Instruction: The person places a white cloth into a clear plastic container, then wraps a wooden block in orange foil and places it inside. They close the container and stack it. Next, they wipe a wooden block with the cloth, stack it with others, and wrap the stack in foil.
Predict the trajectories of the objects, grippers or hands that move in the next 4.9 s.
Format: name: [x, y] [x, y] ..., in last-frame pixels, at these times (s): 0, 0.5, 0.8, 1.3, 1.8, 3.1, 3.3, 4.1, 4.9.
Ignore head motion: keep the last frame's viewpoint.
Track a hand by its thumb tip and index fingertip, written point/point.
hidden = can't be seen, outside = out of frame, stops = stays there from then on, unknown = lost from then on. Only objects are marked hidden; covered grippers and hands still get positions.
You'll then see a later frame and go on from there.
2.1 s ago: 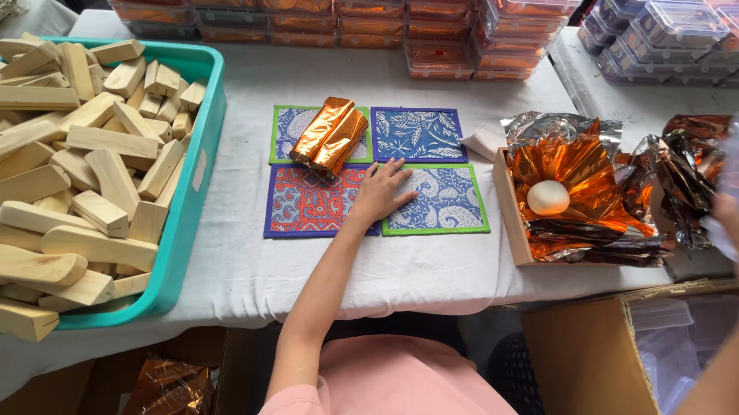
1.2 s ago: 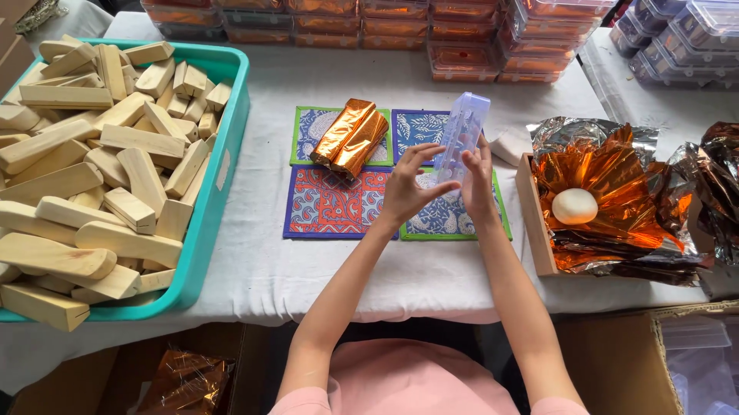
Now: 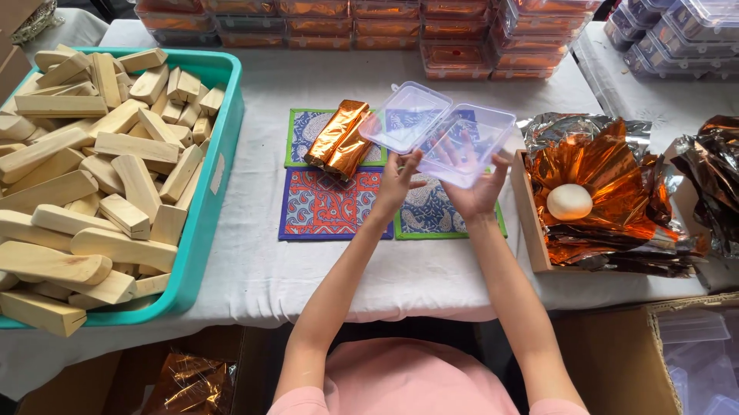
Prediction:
clear plastic hinged container: [460, 145] [423, 165] [428, 183] [424, 183] [426, 187] [430, 184] [431, 180] [428, 184] [426, 186]
small white cloth: [506, 145] [499, 141] [495, 121] [418, 167] [442, 170] [410, 183] [400, 182] [410, 183] [434, 170]
left hand: [417, 153]/[417, 149] [376, 144]/[369, 129] [387, 156]/[378, 144] [385, 155]/[372, 133] [391, 163]/[389, 145] stops
right hand: [499, 156]/[465, 127] [472, 161]/[490, 151] [473, 151]/[498, 133] [430, 162]/[434, 152] [442, 189]/[443, 175] [429, 192]/[416, 197] [399, 182]/[389, 177] [433, 196]/[420, 198] [450, 178]/[445, 173]

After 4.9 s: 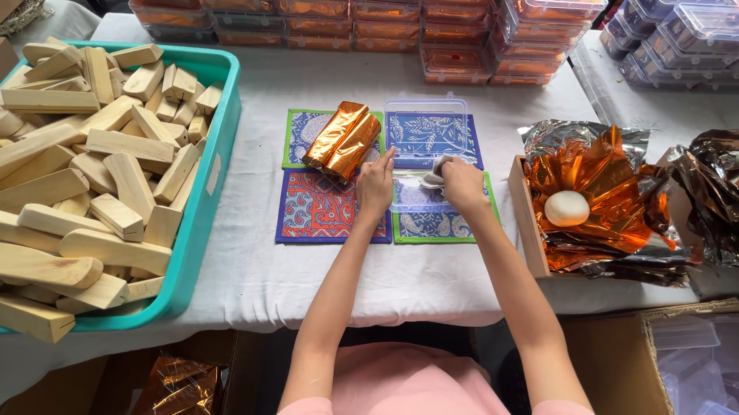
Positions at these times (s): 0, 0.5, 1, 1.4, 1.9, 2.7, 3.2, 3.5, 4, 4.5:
small white cloth: [436, 173] [400, 190] [435, 171] [398, 189] [409, 165] [497, 151] stops
orange foil-wrapped block: [354, 148] [354, 148] [354, 148] [354, 148] [354, 148] [354, 148] [365, 137] [367, 139] [367, 139] [412, 138]
left hand: [391, 161]/[393, 148] [391, 160]/[393, 147] [389, 159]/[391, 146] [390, 160]/[390, 146] [392, 162]/[394, 146] [387, 146]/[384, 140] [368, 157]/[352, 147] [366, 162]/[356, 145] [368, 163]/[354, 140] [402, 152]/[382, 135]
right hand: [452, 181]/[447, 176] [408, 192]/[400, 187] [445, 181]/[446, 180] [407, 193]/[398, 193] [416, 171]/[409, 160] [455, 142]/[459, 129] [450, 143]/[453, 127] [428, 164]/[432, 147] [427, 164]/[429, 151] [437, 151]/[429, 133]

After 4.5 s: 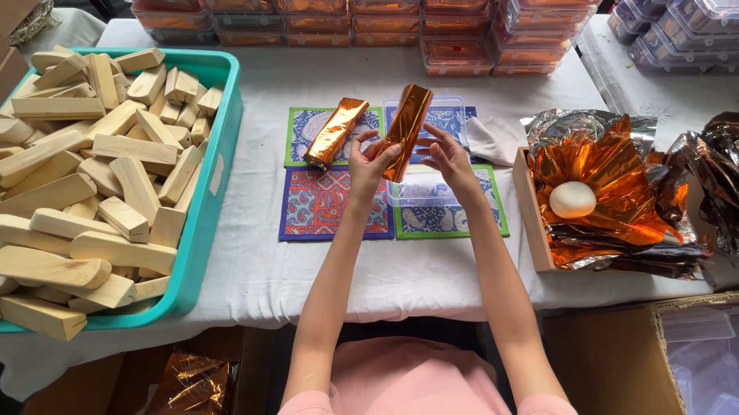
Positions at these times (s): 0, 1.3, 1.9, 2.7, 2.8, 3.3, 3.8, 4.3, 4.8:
orange foil-wrapped block: [405, 133] [423, 150] [426, 174] [431, 180] [431, 179] [430, 183] [430, 185] [431, 188] [429, 192]
left hand: [396, 147]/[377, 131] [413, 152]/[389, 124] [413, 168]/[393, 135] [425, 186]/[420, 177] [424, 185]/[420, 175] [423, 183]/[416, 175] [424, 184]/[416, 177] [411, 179]/[409, 180] [410, 182]/[410, 184]
right hand: [430, 145]/[423, 127] [437, 150]/[432, 144] [438, 169]/[436, 152] [437, 169]/[438, 139] [443, 161]/[446, 135] [442, 173]/[435, 170] [460, 185]/[444, 173] [455, 182]/[444, 176] [452, 182]/[444, 181]

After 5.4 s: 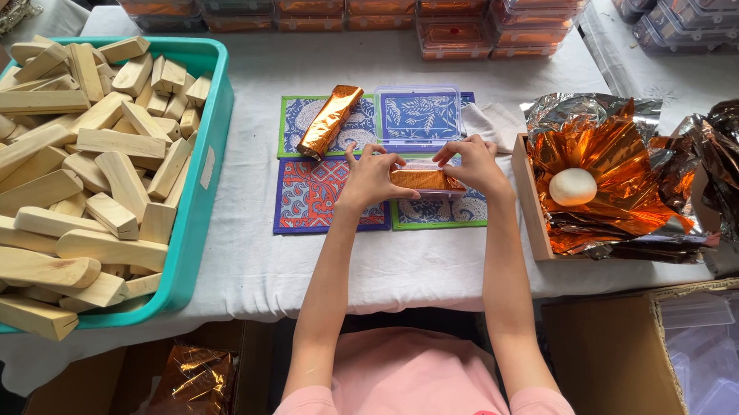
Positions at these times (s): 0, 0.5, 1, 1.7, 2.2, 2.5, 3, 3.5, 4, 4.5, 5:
orange foil-wrapped block: [329, 120] [329, 120] [335, 117] [338, 104] [412, 106] [439, 113] [450, 107] [415, 143] [410, 153] [413, 159] [415, 159]
left hand: [419, 202]/[402, 166] [421, 204]/[405, 163] [345, 140]/[311, 108] [337, 123]/[305, 121] [382, 132]/[363, 120] [402, 142]/[398, 128] [423, 142]/[422, 124] [327, 120]/[330, 114] [361, 119]/[365, 120] [397, 153]/[387, 148] [391, 153]/[387, 150]
right hand: [441, 171]/[437, 162] [424, 163]/[417, 157] [421, 155]/[417, 150] [410, 167]/[415, 164] [428, 134]/[431, 111] [446, 127]/[433, 114] [468, 116]/[449, 106] [440, 138]/[435, 130] [424, 147]/[423, 140] [419, 150]/[422, 145] [440, 149]/[432, 141]

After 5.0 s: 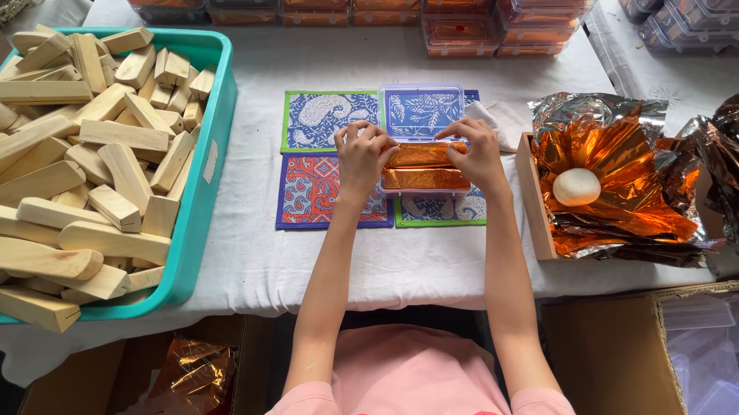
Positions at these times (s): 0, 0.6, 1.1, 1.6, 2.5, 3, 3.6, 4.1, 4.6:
left hand: [397, 148]/[393, 145] [390, 152]/[397, 136] [386, 150]/[393, 135] [386, 146]/[389, 131] [403, 153]/[399, 148] [389, 153]/[384, 146] [375, 133]/[371, 130] [402, 159]/[368, 114] [387, 144]/[370, 122]
right hand: [447, 145]/[439, 137] [459, 151]/[444, 140] [458, 154]/[451, 137] [459, 151]/[456, 143] [454, 151]/[448, 148] [455, 151]/[459, 134] [469, 128]/[461, 127] [475, 136]/[460, 120] [447, 151]/[461, 114]

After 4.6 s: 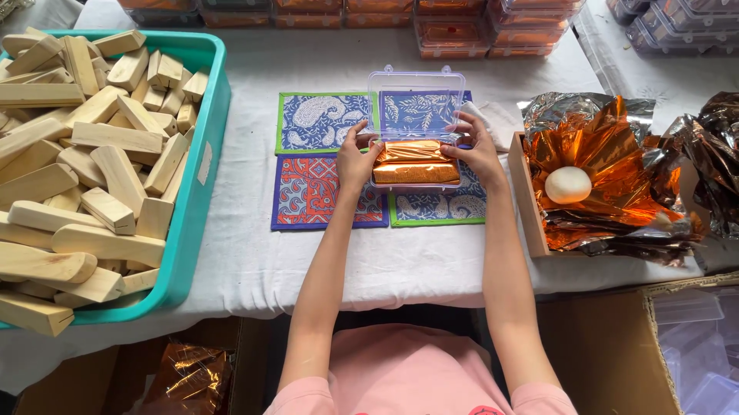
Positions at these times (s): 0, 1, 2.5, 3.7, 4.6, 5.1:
clear plastic hinged container: [416, 161] [415, 161] [396, 152] [414, 147] [416, 145] [420, 150]
orange foil-wrapped block: [416, 174] [415, 172] [398, 160] hidden hidden hidden
orange foil-wrapped block: [413, 151] [413, 152] [392, 139] hidden hidden hidden
left hand: [382, 144]/[364, 122] [380, 147]/[367, 127] [364, 135]/[342, 136] [403, 137]/[394, 117] [401, 138]/[371, 111] [409, 183]/[407, 141]
right hand: [441, 150]/[454, 114] [448, 149]/[449, 132] [412, 187]/[414, 121] [433, 138]/[434, 116] [432, 139]/[439, 106] [434, 157]/[433, 135]

